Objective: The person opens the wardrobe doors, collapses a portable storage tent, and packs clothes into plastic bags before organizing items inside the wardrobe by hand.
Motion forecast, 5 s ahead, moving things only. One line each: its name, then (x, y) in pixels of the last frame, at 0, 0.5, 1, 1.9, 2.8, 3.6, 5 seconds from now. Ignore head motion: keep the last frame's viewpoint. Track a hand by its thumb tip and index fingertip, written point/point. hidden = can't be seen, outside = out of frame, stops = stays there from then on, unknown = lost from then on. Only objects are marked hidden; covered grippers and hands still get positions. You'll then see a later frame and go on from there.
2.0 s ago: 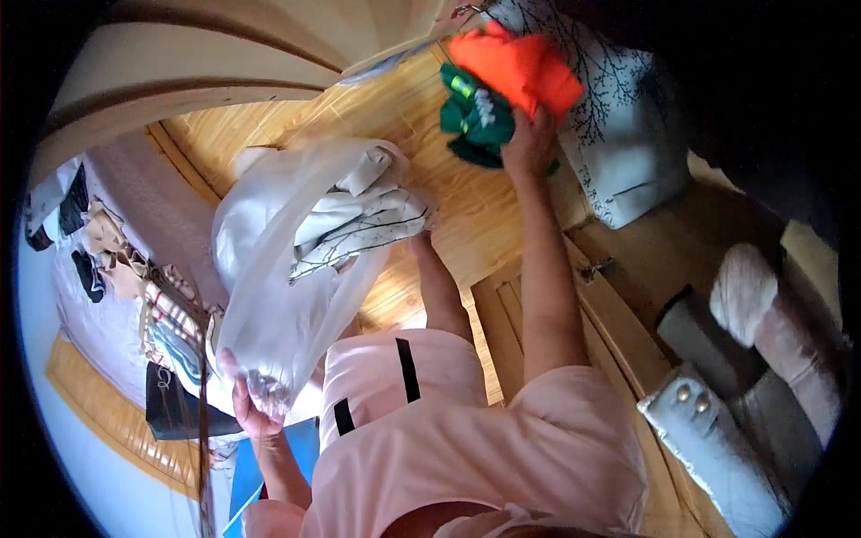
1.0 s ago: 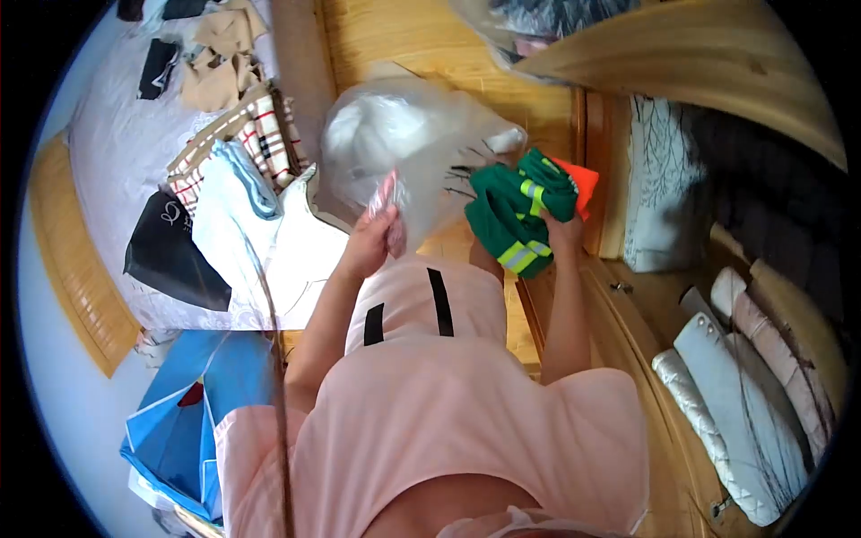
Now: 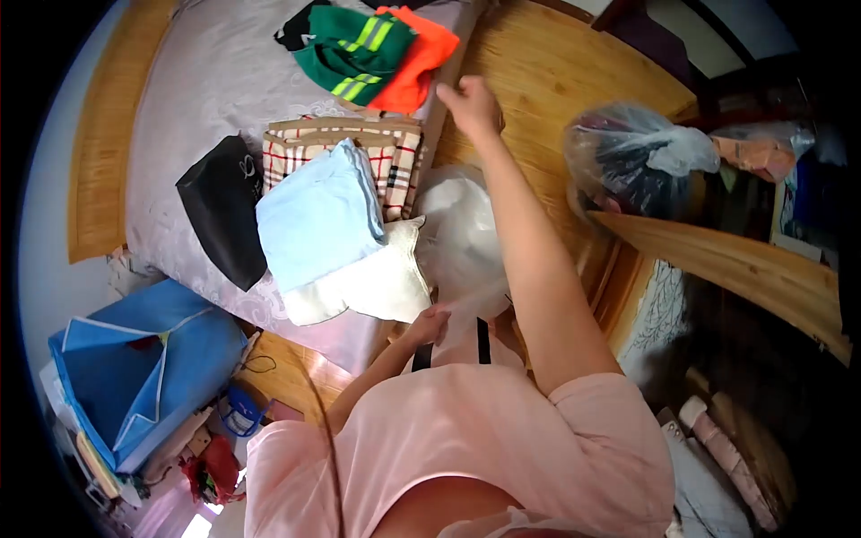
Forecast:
large translucent plastic bag: (464, 242) (532, 272) (561, 282) (562, 278) (582, 277) (561, 276) (531, 259)
white branch-patterned curtain: (657, 312) (657, 312) (657, 312) (670, 341) (659, 325) (576, 312) (518, 287)
left hand: (449, 313)/(455, 309) (515, 311)/(516, 292) (552, 280)/(545, 277) (562, 270)/(551, 256) (588, 262)/(587, 249) (553, 324)/(543, 308) (506, 289)/(497, 267)
right hand: (438, 92)/(463, 85) (569, 354)/(571, 356) (627, 319)/(642, 324) (673, 337)/(680, 341) (640, 366)/(653, 354) (538, 300)/(532, 289) (466, 248)/(453, 242)

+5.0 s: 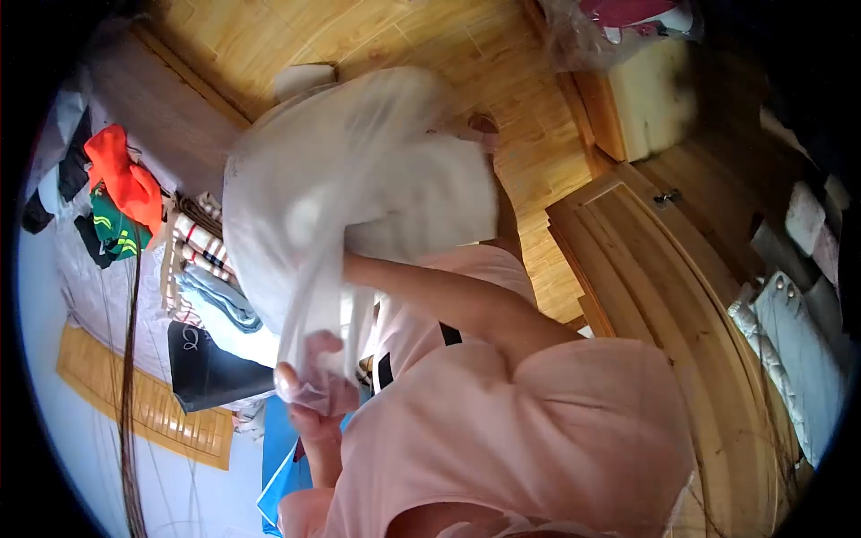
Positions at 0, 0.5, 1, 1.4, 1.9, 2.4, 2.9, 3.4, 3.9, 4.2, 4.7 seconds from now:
large translucent plastic bag: (343, 202) (307, 189) (319, 161) (292, 227) (282, 148) (370, 141) (357, 141) (384, 116) (294, 173) stops
white branch-patterned curtain: (410, 195) (347, 156) (326, 131) (306, 220) (321, 182) (425, 104) (435, 72) (502, 67) (481, 84) hidden hidden
red baby carrier: (632, 13) (632, 13) (632, 13) (632, 13) (632, 13) (632, 13) (632, 13) (697, 92) (699, 467) (544, 507) outside
clear plastic wrapping bag: (605, 30) (605, 30) (605, 30) (605, 30) (605, 30) (605, 30) (605, 30) (725, 127) (727, 500) outside hidden
left hand: (282, 407)/(279, 339) (153, 340)/(144, 290) (109, 329)/(116, 286) (150, 452)/(149, 435) (136, 417)/(137, 398) (219, 286)/(238, 262) (256, 243)/(250, 237) (294, 196)/(215, 190) (438, 207)/(436, 207) (324, 302)/(370, 224) (269, 494)/(260, 415)
right hand: (295, 260)/(292, 253) (357, 229)/(362, 223) (429, 201)/(436, 198) (432, 439)/(448, 420) (463, 331)/(490, 314) (480, 265)/(490, 252) (611, 31)/(604, 46) (740, 148)/(736, 142) (688, 435)/(697, 419) outside unknown

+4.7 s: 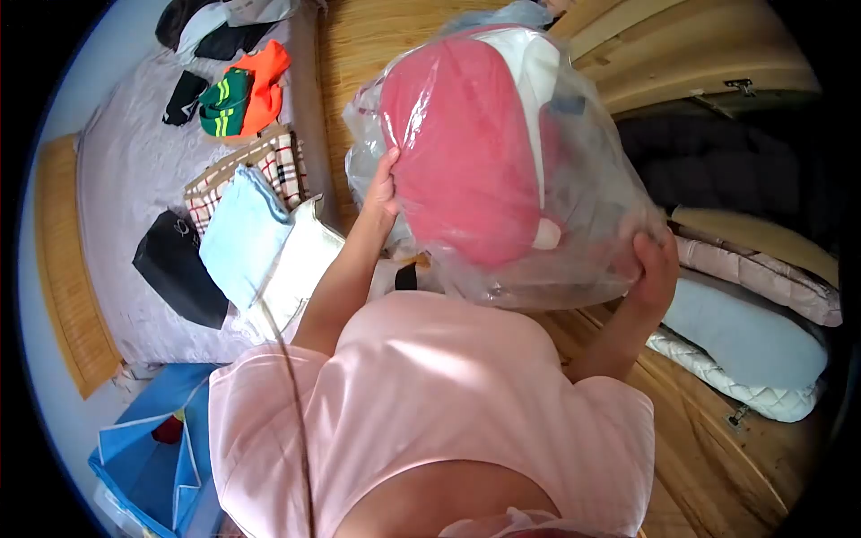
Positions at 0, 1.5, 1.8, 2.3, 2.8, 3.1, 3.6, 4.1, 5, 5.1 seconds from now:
red baby carrier: (468, 145) (330, 121) (380, 155) (391, 147) (406, 153) (409, 181) (390, 165) (354, 169) (429, 179) (441, 183)
clear plastic wrapping bag: (500, 168) (395, 143) (393, 154) (421, 150) (423, 141) (436, 147) (418, 145) (299, 166) (139, 176) (148, 188)
left hand: (396, 148)/(411, 142) (274, 166)/(288, 149) (319, 166)/(329, 156) (338, 131)/(349, 118) (340, 117)/(353, 103) (278, 130)/(307, 112) (306, 154)/(295, 124) (131, 70)/(146, 74) (87, 298)/(82, 303) (121, 303)/(114, 306)
right hand: (639, 238)/(628, 218) (448, 167)/(463, 124) (464, 152)/(478, 132) (453, 229)/(484, 179) (453, 156)/(465, 113) (472, 148)/(475, 109) (495, 163)/(491, 144) (461, 176)/(452, 167) (521, 211)/(509, 198) (529, 224)/(518, 213)

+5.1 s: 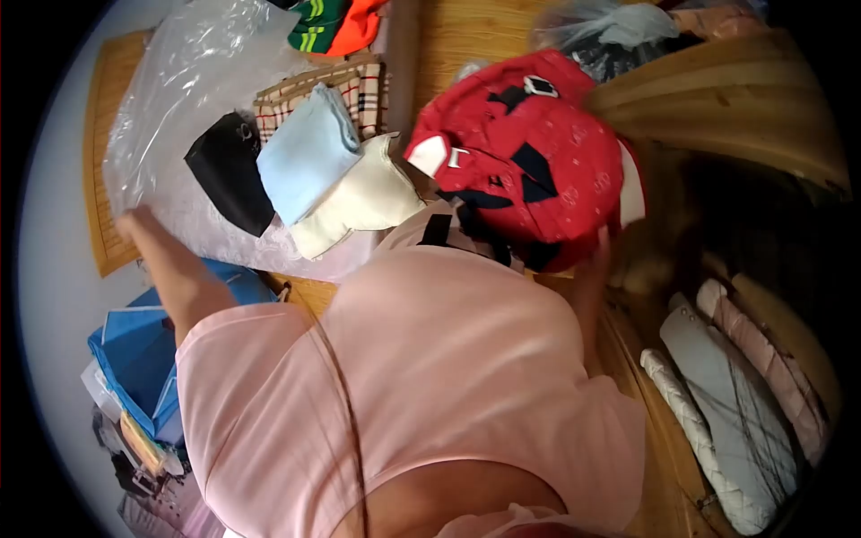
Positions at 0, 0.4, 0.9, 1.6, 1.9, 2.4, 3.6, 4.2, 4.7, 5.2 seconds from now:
large translucent plastic bag: (468, 71) (468, 71) (504, 84) (595, 107) (585, 93) (544, 91) (438, 50) (456, 80) (509, 131) (520, 116)
white branch-patterned curtain: hidden hidden (528, 110) (558, 128) (539, 135) (520, 125) (477, 56) (490, 71) (489, 89) (490, 90)
red baby carrier: (527, 159) (562, 203) (562, 215) (441, 163) (486, 133) (467, 130) (405, 107) (420, 104) (438, 102) (452, 103)
clear plastic wrapping bag: (195, 94) (249, 78) stops
left hand: (147, 219)/(139, 221) (267, 134)/(242, 145) (432, 113)/(434, 114) (413, 150)/(422, 136) (391, 106)/(402, 97) (316, 97)/(330, 101) outside outside outside outside
right hand: (603, 231)/(595, 214) (603, 272)/(595, 262) (608, 274)/(600, 270) (470, 147)/(479, 148) (504, 189)/(508, 186) (508, 198)/(508, 202) (507, 141)/(509, 143) (661, 271)/(672, 261) unknown

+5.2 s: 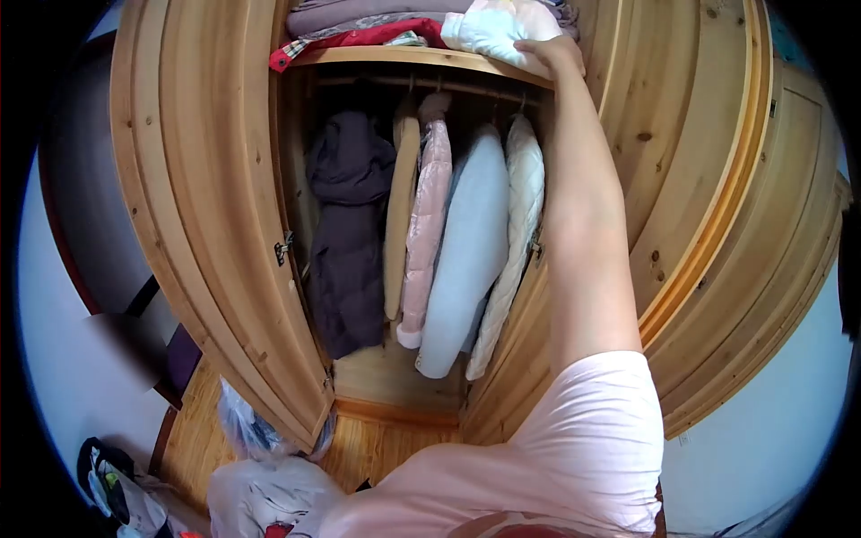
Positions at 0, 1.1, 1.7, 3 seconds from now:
large translucent plastic bag: (273, 500) outside (274, 520) (214, 420)
red baby carrier: (278, 531) outside outside hidden
folded white patterned cloth: (498, 32) (251, 505) hidden hidden
left hand: (190, 529)/(177, 532) outside outside (199, 374)/(183, 364)
right hand: (519, 46)/(554, 50) (274, 491)/(256, 475) (378, 333)/(374, 326) (411, 48)/(414, 31)

